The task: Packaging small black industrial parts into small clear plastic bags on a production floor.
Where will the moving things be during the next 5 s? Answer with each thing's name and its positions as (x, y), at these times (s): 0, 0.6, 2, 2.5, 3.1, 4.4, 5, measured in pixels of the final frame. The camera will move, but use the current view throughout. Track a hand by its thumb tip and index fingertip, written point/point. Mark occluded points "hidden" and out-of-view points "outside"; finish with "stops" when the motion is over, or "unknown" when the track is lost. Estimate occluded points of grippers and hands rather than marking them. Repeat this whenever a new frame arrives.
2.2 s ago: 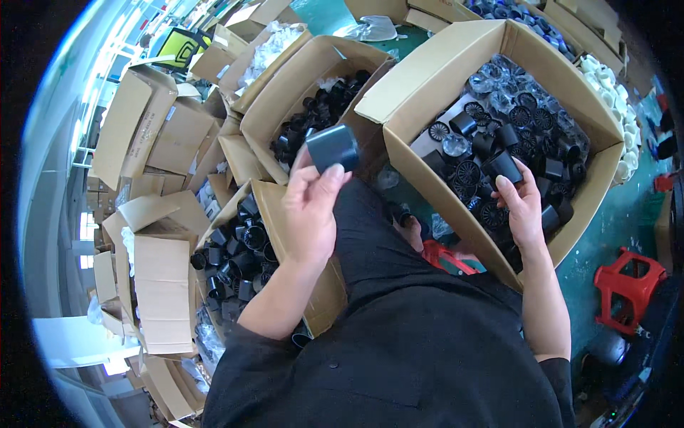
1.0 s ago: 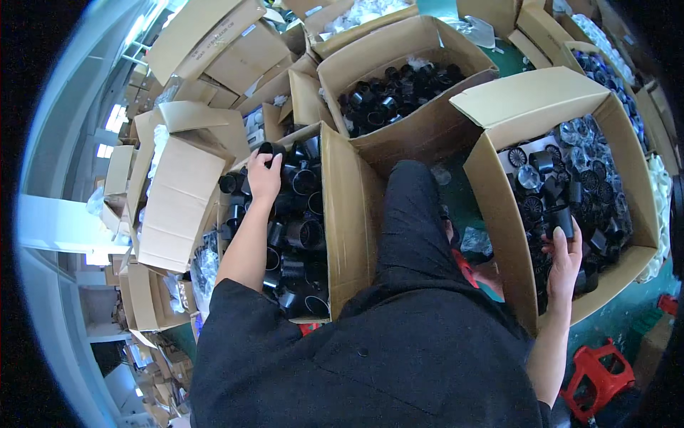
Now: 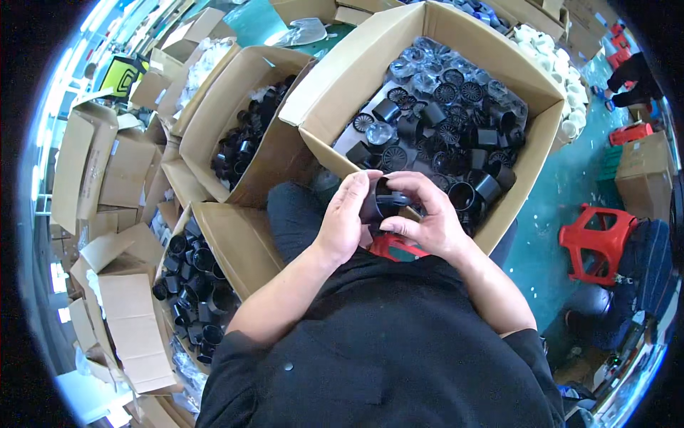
black plastic cylindrical cup: (381, 201) (363, 206) (365, 192) (359, 215) (348, 222) hidden (317, 167)
left hand: (360, 177)/(380, 175) (337, 177)/(370, 184) (344, 182)/(357, 172) (336, 197)/(353, 190) (331, 201)/(351, 201) (397, 282)/(406, 239) (298, 156)/(301, 148)
right hand: (384, 221)/(389, 182) (389, 213)/(383, 192) (379, 212)/(373, 172) (366, 235)/(356, 196) (357, 242)/(354, 200) (352, 347)/(318, 302) (393, 174)/(380, 151)

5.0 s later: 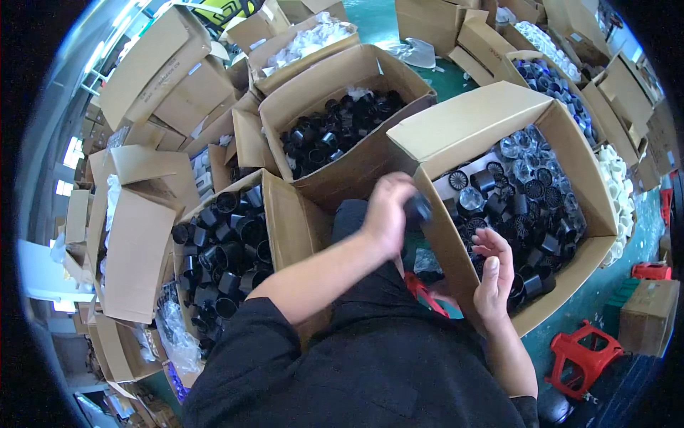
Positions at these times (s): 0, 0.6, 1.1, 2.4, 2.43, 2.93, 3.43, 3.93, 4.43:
small clear plastic bag: (470, 199) (470, 199) (478, 202) (498, 223) (500, 222) (513, 232) (513, 232) (502, 233) (492, 226)
left hand: (407, 189)/(410, 182) (331, 147)/(331, 148) (472, 195)/(481, 189) (491, 221)/(489, 214) (490, 221)/(488, 215) (490, 221)/(484, 219) (495, 236)/(496, 225) (495, 238)/(492, 227) (490, 217)/(485, 219)
right hand: (493, 256)/(485, 228) (480, 249)/(477, 244) (475, 249)/(481, 243) (513, 226)/(511, 239) (515, 227)/(513, 240) (530, 229)/(526, 248) (543, 224)/(522, 217) (529, 223)/(510, 218) (531, 221)/(518, 225)

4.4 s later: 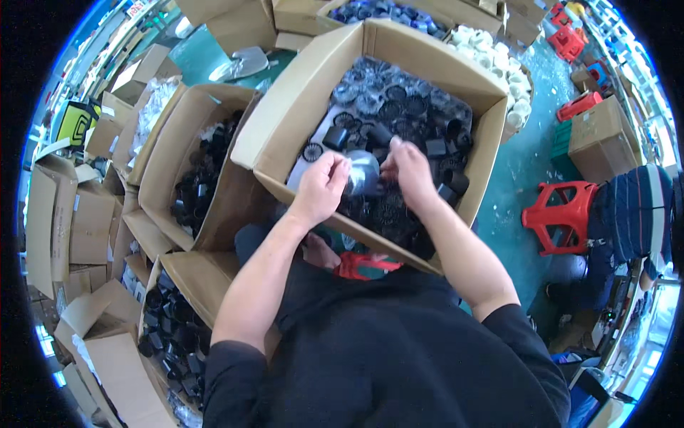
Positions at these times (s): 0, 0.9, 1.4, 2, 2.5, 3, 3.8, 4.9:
small clear plastic bag: (361, 173) (379, 325) (387, 390) (399, 353) (357, 269) (339, 229) (324, 202) (328, 205)
small clear plastic bag: hidden hidden hidden (386, 160) (374, 165) (371, 163) (355, 165) (336, 159)
left hand: (346, 170)/(345, 174) (339, 317)/(332, 327) outside outside (368, 187)/(361, 176) (358, 179)/(351, 170) (340, 136)/(332, 152) (312, 135)/(329, 141)
right hand: (397, 144)/(386, 156) (406, 183)/(414, 182) (405, 192)/(408, 189) (387, 157)/(380, 159) (379, 161)/(374, 168) (387, 157)/(386, 166) (384, 169)/(387, 177) (350, 173)/(357, 161)

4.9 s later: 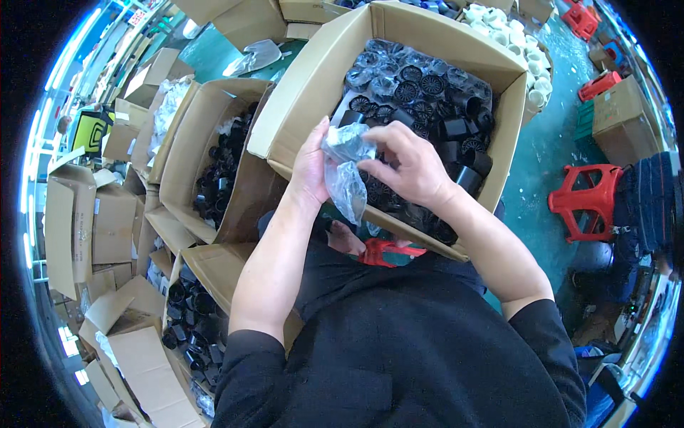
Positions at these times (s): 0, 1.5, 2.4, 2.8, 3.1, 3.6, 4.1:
small clear plastic bag: (346, 190) (368, 199) (367, 204) (369, 205) (370, 204) (366, 201) (366, 200)
small clear plastic bag: (351, 142) (380, 129) (360, 118) stops
small clear plastic bag: hidden hidden (399, 152) (402, 153) (397, 154) (375, 148) (382, 151)
left hand: (326, 120)/(344, 124) (366, 144)/(363, 149) (369, 147)/(368, 154) (376, 149)/(377, 148) (379, 154)/(378, 148) (350, 136)/(356, 146) (352, 135)/(355, 144)
right hand: (366, 156)/(373, 143) (406, 130)/(398, 140) (420, 155)/(418, 163) (425, 135)/(416, 139) (421, 135)/(412, 141) (399, 146)/(397, 141) (406, 130)/(403, 126)

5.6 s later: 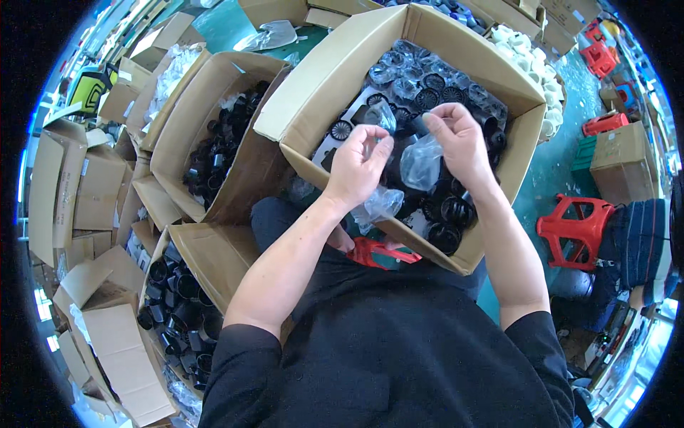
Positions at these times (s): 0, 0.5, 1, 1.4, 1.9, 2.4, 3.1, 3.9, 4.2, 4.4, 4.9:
small clear plastic bag: (381, 117) (378, 118) (399, 130) (402, 162) (400, 153) (418, 148) (396, 149) (412, 155) (411, 154) (412, 152) (407, 150)
small clear plastic bag: (421, 163) (416, 171) (412, 178) (412, 195) (419, 179) (412, 181) (415, 181) (427, 193) (423, 182) stops
left hand: (382, 140)/(383, 143) (409, 182)/(401, 185) (396, 155)/(390, 152) (392, 155)/(390, 154) (388, 147)/(383, 145) (393, 148)/(383, 152) (386, 138)/(382, 140) (400, 168)/(397, 165) (397, 164)/(395, 159) (400, 166)/(397, 161) (391, 157)/(390, 154)
right hand: (435, 118)/(432, 115) (388, 143)/(388, 137) (412, 144)/(409, 141) (414, 157)/(411, 154) (418, 144)/(419, 144) (445, 126)/(435, 131) (410, 142)/(417, 145) (420, 133)/(419, 143) (425, 125)/(419, 128) (424, 141)/(418, 142) (426, 138)/(421, 135)

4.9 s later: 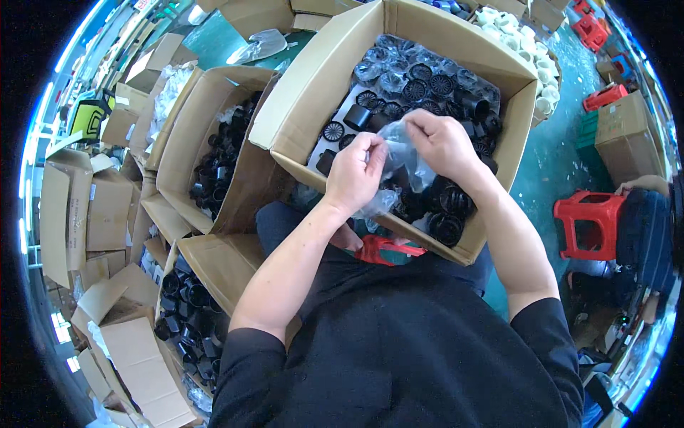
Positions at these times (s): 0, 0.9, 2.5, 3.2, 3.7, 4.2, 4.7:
small clear plastic bag: (378, 202) (359, 184) (358, 150) (364, 153) (373, 171) (375, 182) (376, 176)
small clear plastic bag: (397, 143) (343, 124) (337, 127) (345, 128) (367, 140) (375, 152) (371, 143)
small clear plastic bag: (419, 171) (371, 125) hidden hidden hidden hidden hidden
black part in clear bag: hidden hidden hidden hidden (417, 136) (402, 149) (402, 152)
left hand: (381, 152)/(380, 149) (336, 107)/(359, 106) (352, 123)/(349, 125) (358, 127)/(354, 130) (378, 147)/(377, 136) (383, 159)/(387, 147) (368, 145)/(369, 136)
right hand: (414, 129)/(410, 126) (381, 170)/(380, 149) (454, 196)/(447, 165) (461, 192)/(468, 194) (426, 144)/(419, 159) (407, 160)/(409, 175) (412, 154)/(421, 167)

